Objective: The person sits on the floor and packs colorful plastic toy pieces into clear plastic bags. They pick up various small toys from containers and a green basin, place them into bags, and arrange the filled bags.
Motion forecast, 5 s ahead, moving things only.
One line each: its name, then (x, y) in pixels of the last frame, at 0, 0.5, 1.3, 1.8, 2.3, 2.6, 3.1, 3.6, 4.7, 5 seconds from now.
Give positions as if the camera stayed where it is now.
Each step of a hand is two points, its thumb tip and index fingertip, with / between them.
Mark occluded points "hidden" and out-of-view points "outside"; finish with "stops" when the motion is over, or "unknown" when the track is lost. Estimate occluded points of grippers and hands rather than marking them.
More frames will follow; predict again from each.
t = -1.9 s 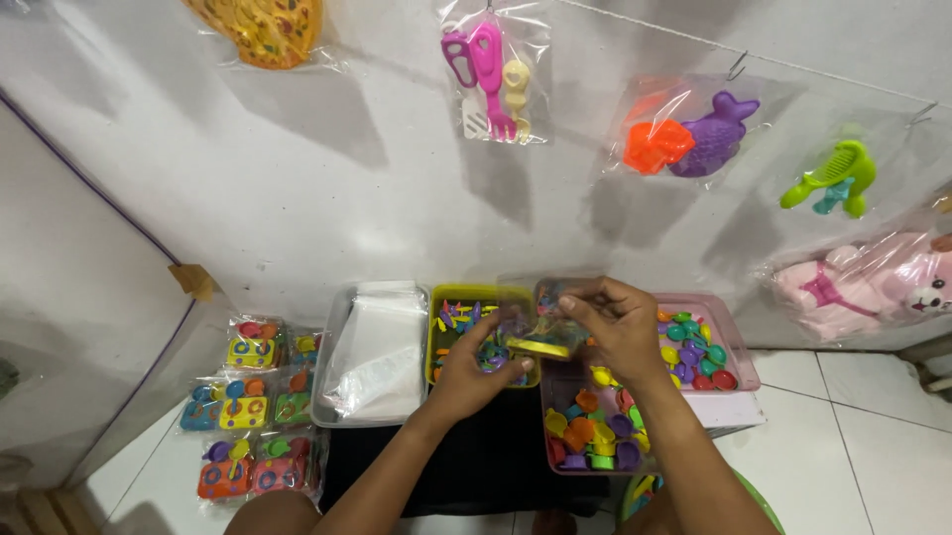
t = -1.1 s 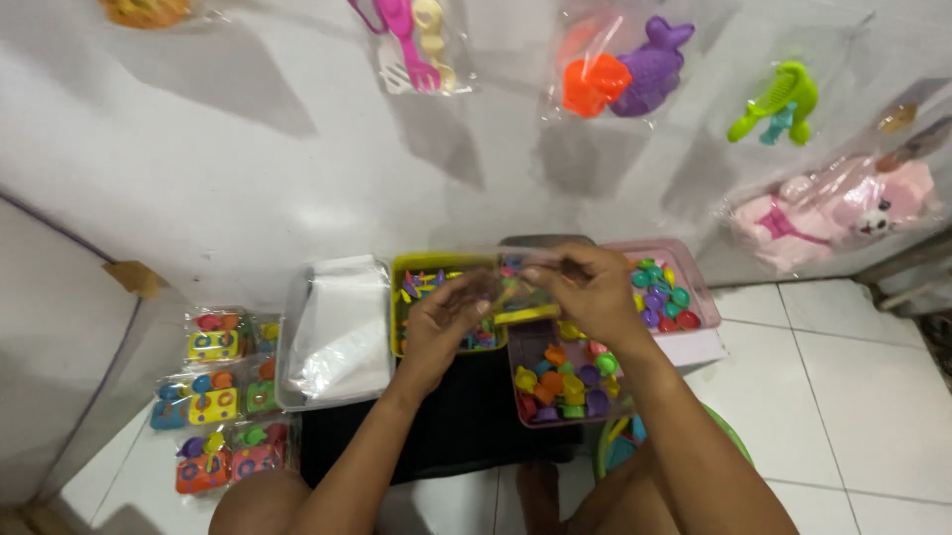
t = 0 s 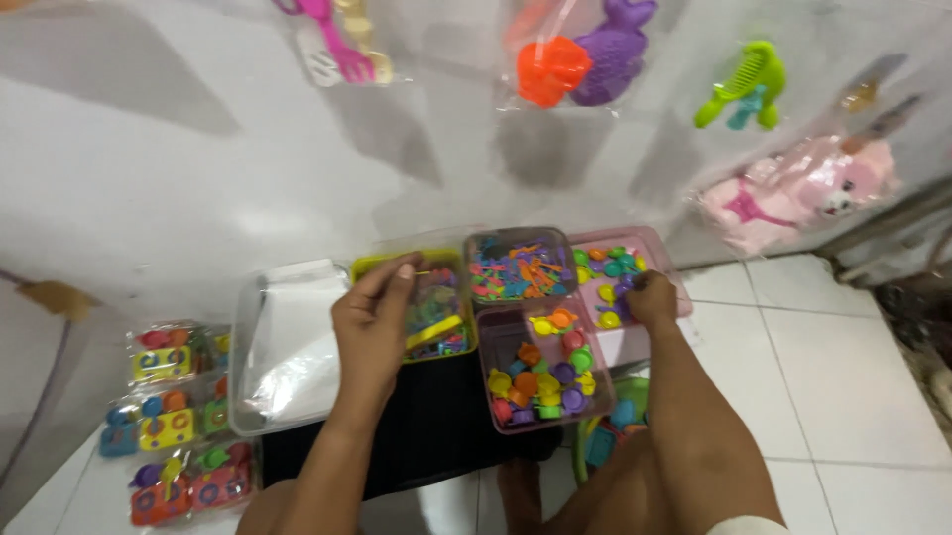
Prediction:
clear plastic bag: (431, 290) (432, 301) (456, 311) (445, 311) (441, 310) (459, 297) (462, 288) (436, 277) (403, 261) (409, 259)
yellow toy stove: (433, 331) (418, 342) (434, 360) (436, 355) (434, 351) (452, 348) (457, 356) (462, 345) (444, 328) (440, 329)
purple toy pan: (631, 285) (606, 221) (492, 244) (460, 286) (472, 294) (479, 297) (452, 333) (431, 328) (413, 312) (410, 306)
left hand: (407, 272)/(416, 256) (416, 281)/(415, 270) (445, 303)/(446, 294) (438, 300)/(445, 291) (428, 298)/(432, 283) (462, 361)/(442, 283) (472, 363)/(466, 337) (464, 346)/(456, 319) (436, 321)/(423, 304) (414, 298)/(426, 296)
right hand: (627, 290)/(633, 283) (613, 224)/(618, 215) (512, 240)/(514, 230) (476, 268)/(476, 269) (466, 316)/(464, 282) (479, 288)/(478, 270) (486, 277)/(483, 267) (463, 327)/(462, 302) (458, 320)/(454, 291) (457, 318)/(455, 296)

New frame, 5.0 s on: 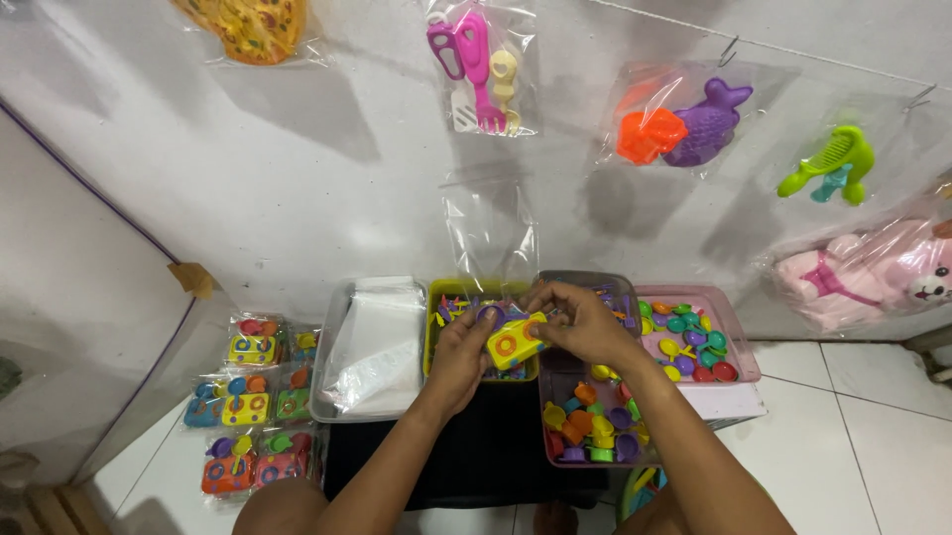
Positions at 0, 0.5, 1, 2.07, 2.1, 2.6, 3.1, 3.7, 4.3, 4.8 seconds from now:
clear plastic bag: (497, 275) (492, 275) (491, 278) (514, 282) (516, 281) (506, 290) (510, 279) (515, 283) (494, 277) (498, 282)
left hand: (499, 309)/(506, 310) (477, 299)/(496, 305) (469, 298)/(491, 302) (488, 304)/(505, 301) (488, 305)/(504, 301) (530, 341)/(484, 294) (482, 321)/(494, 297) (534, 343)/(508, 298) (502, 333)/(495, 299) (493, 310)/(500, 293)
right hand: (531, 335)/(531, 314) (531, 332)/(523, 325) (522, 331)/(526, 296) (528, 335)/(529, 297) (527, 336)/(528, 296) (518, 320)/(522, 301) (526, 331)/(525, 284) (526, 307)/(529, 296) (517, 324)/(525, 273) (505, 336)/(519, 273)

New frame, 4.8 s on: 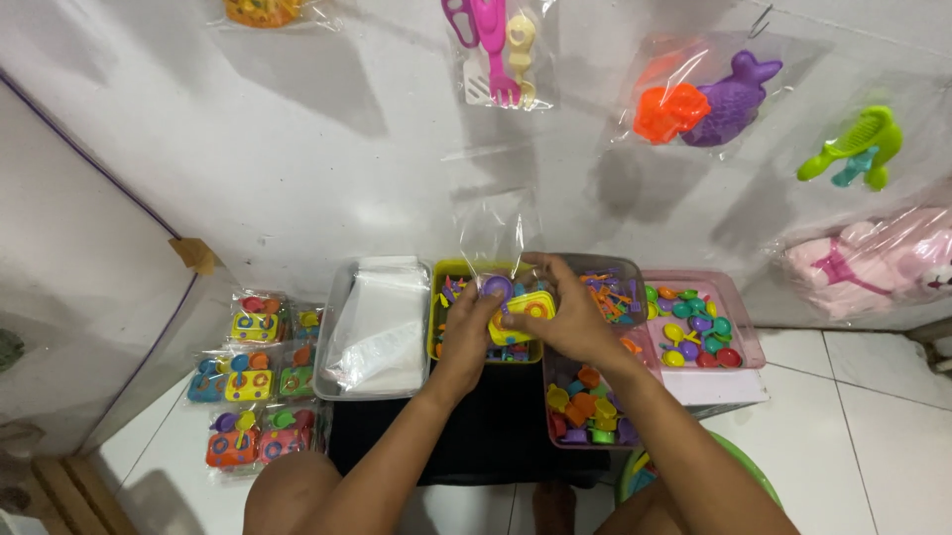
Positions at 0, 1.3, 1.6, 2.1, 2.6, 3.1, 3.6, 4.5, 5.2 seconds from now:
clear plastic bag: (503, 265) (510, 266) (512, 252) (501, 259) (517, 272) (566, 306) (578, 316) stops
yellow toy stove: (522, 317) (510, 331) (506, 330) (504, 330) (503, 345) (510, 371) (514, 381) stops
purple toy pan: (495, 288) (492, 302) (484, 301) (481, 300) (488, 314) (508, 343) (516, 349) stops
blue toy pot: hidden hidden hidden hidden (615, 292) (669, 257) (639, 267) (632, 276) (626, 283)
left hand: (498, 293)/(504, 277) (501, 310)/(500, 288) (497, 308)/(496, 286) (492, 308)/(488, 285) (498, 325)/(498, 302) (511, 352)/(518, 335) (520, 360)/(528, 342) stops
right hand: (509, 320)/(524, 256) (578, 374)/(581, 367) (585, 354)/(585, 354) (574, 379)/(569, 371) (616, 304)/(616, 264) (670, 257)/(682, 239) (642, 267)/(636, 252) (633, 283)/(631, 262) (625, 289)/(618, 276)

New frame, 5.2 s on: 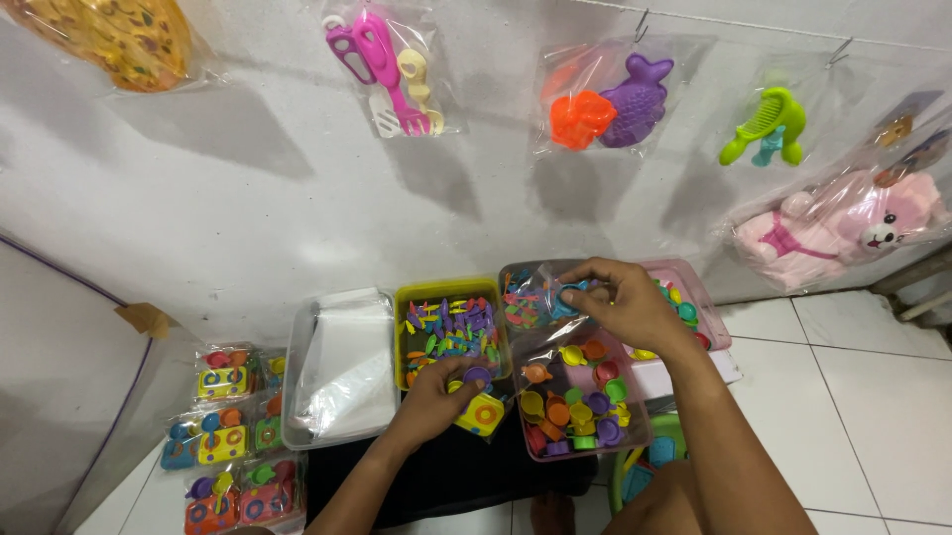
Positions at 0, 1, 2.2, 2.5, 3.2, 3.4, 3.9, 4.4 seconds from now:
clear plastic bag: (524, 337) (519, 340) (515, 335) (507, 333) (509, 336) (510, 339) (508, 346) (492, 329)
purple toy pan: (478, 377) (471, 380) (477, 367) (466, 371) (466, 372) (466, 374) (473, 377) (462, 364)
blue toy pot: (570, 296) (572, 289) (549, 261) (551, 267) (561, 258) (559, 265) (520, 332) (496, 309)
left hand: (480, 386)/(488, 369) (472, 390)/(477, 369) (476, 381)/(481, 354) (468, 382)/(475, 356) (466, 381)/(473, 364) (468, 382)/(476, 368) (475, 387)/(481, 368) (467, 376)/(473, 349)
right hand: (569, 302)/(562, 289) (576, 289)/(561, 277) (558, 254)/(555, 237) (560, 256)/(552, 243) (561, 263)/(553, 238) (559, 263)/(548, 240) (546, 287)/(534, 265) (503, 301)/(505, 262)

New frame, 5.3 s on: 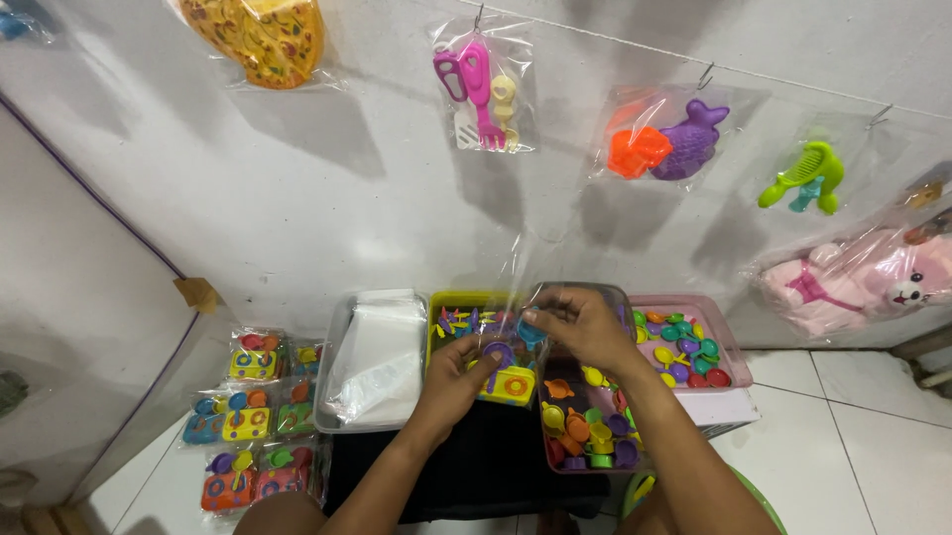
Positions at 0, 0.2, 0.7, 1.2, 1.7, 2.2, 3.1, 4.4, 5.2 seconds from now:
clear plastic bag: (521, 315) (522, 315) (521, 315) (514, 305) (509, 296) (504, 297) (506, 309) (502, 321) (493, 322)
yellow toy stove: (507, 385) (508, 385) (512, 387) (506, 376) (504, 367) (502, 366) (507, 369) (498, 351) (492, 354)
purple toy pan: (498, 354) (499, 355) (503, 355) (494, 345) (487, 333) (482, 334) (487, 346) (487, 337) (479, 336)
blue toy pot: (531, 331) (532, 331) (536, 335) (524, 341) (518, 333) (512, 331) (520, 339) (520, 331) (510, 330)
left hand: (498, 361)/(506, 343) (502, 360)/(506, 342) (509, 354)/(511, 341) (495, 340)/(500, 328) (514, 361)/(491, 318) (510, 356)/(491, 328) (518, 359)/(508, 342) (487, 319)/(483, 309) (466, 315)/(470, 301)
right hand: (531, 320)/(526, 309) (525, 319)/(523, 311) (524, 306)/(525, 296) (521, 320)/(521, 309) (521, 322)/(523, 306) (524, 322)/(524, 307) (524, 319)/(526, 303) (541, 304)/(552, 285) (541, 306)/(533, 294)

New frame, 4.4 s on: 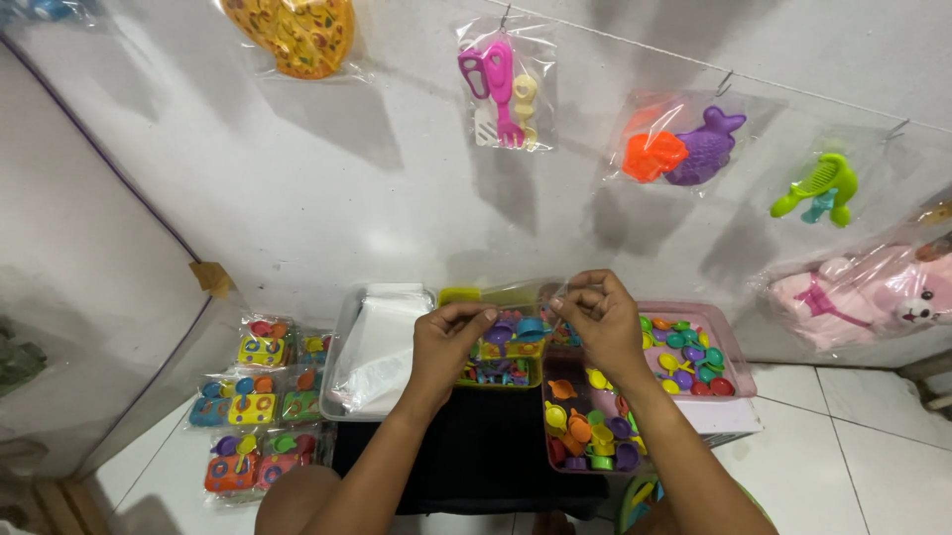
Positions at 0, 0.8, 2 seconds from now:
clear plastic bag: (513, 318) (505, 318) (513, 339)
left hand: (499, 315)/(495, 306) (478, 310)/(483, 297) (490, 317)/(490, 316)
right hand: (553, 303)/(564, 285) (553, 305)/(545, 292) (547, 307)/(544, 302)

